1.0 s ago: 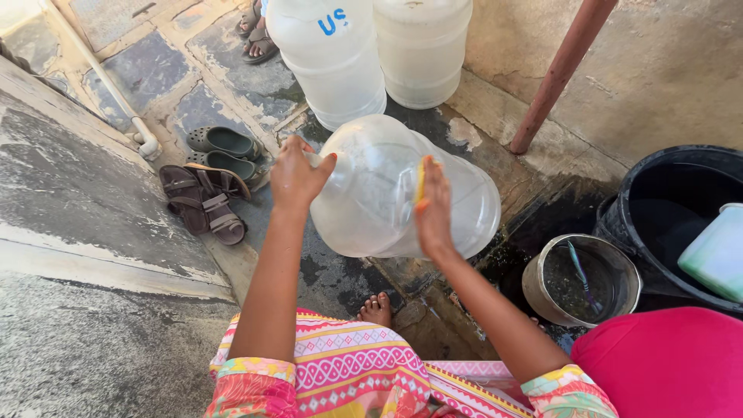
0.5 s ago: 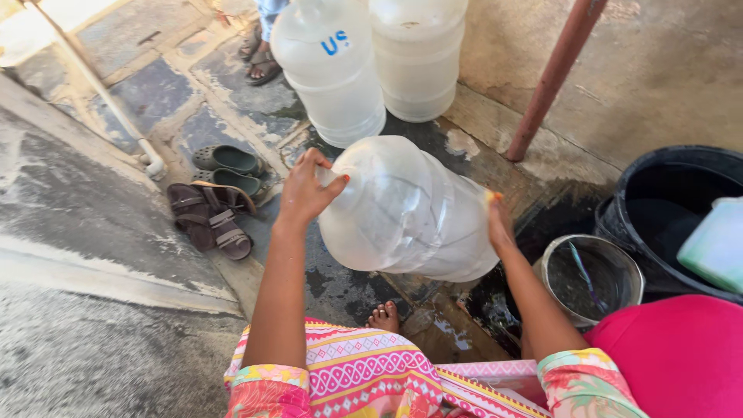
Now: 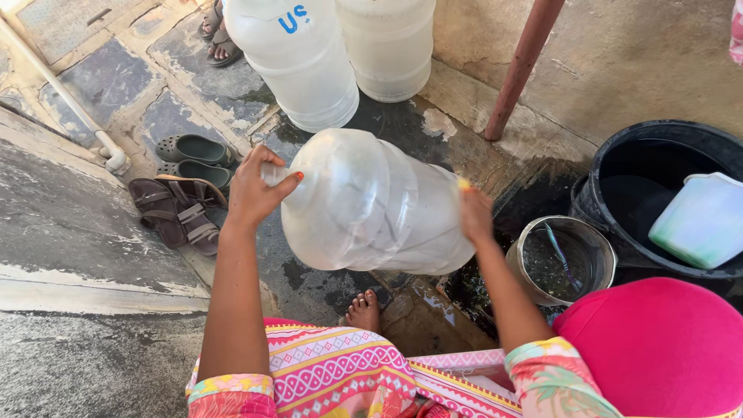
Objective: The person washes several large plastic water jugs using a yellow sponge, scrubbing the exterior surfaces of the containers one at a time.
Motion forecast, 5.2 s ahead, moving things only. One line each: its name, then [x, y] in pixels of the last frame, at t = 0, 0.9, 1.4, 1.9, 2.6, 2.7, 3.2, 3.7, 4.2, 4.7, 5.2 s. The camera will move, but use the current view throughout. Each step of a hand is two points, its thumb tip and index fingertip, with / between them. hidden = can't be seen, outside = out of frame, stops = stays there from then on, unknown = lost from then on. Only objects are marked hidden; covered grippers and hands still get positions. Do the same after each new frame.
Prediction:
large clear plastic water jug: [374, 206] [379, 223] [380, 214] [376, 204] [374, 198] [379, 195] [374, 192] [375, 174] [376, 189] stops
yellow sponge: [464, 186] [459, 189] [452, 180] [445, 170] [404, 169] [432, 171] [428, 164] [369, 186] [374, 130] [391, 179] [436, 172]
left hand: [299, 175]/[276, 164] [306, 178]/[285, 163] [300, 170]/[276, 163] [299, 167]/[274, 164] [301, 164]/[274, 163] [297, 163]/[267, 161] [321, 166]/[292, 144] [321, 159]/[296, 150] [326, 166]/[305, 152] [321, 160]/[299, 150] [310, 166]/[290, 155]
right hand: [463, 182]/[464, 173] [464, 171]/[454, 184] [497, 196]/[455, 212] [450, 166]/[449, 159] [404, 188]/[410, 150] [423, 184]/[434, 155] [436, 174]/[431, 148] [352, 242]/[367, 176] [372, 145]/[378, 111] [377, 202]/[401, 155] [431, 185]/[444, 158]

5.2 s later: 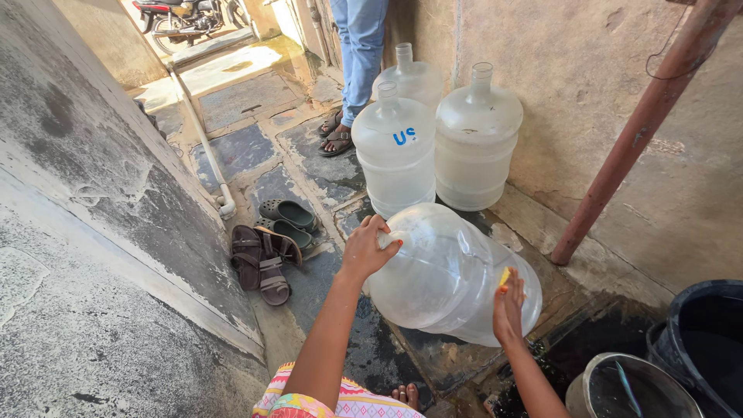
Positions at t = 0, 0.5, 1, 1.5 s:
yellow sponge: [506, 276] [476, 272] [464, 275] [459, 266]
left hand: [399, 245]/[385, 233] [400, 247]/[384, 234] [405, 256]/[393, 240] [412, 262]/[400, 245]
right hand: [501, 287]/[514, 266] [472, 290]/[481, 252] [453, 298]/[472, 247] [439, 306]/[472, 250]

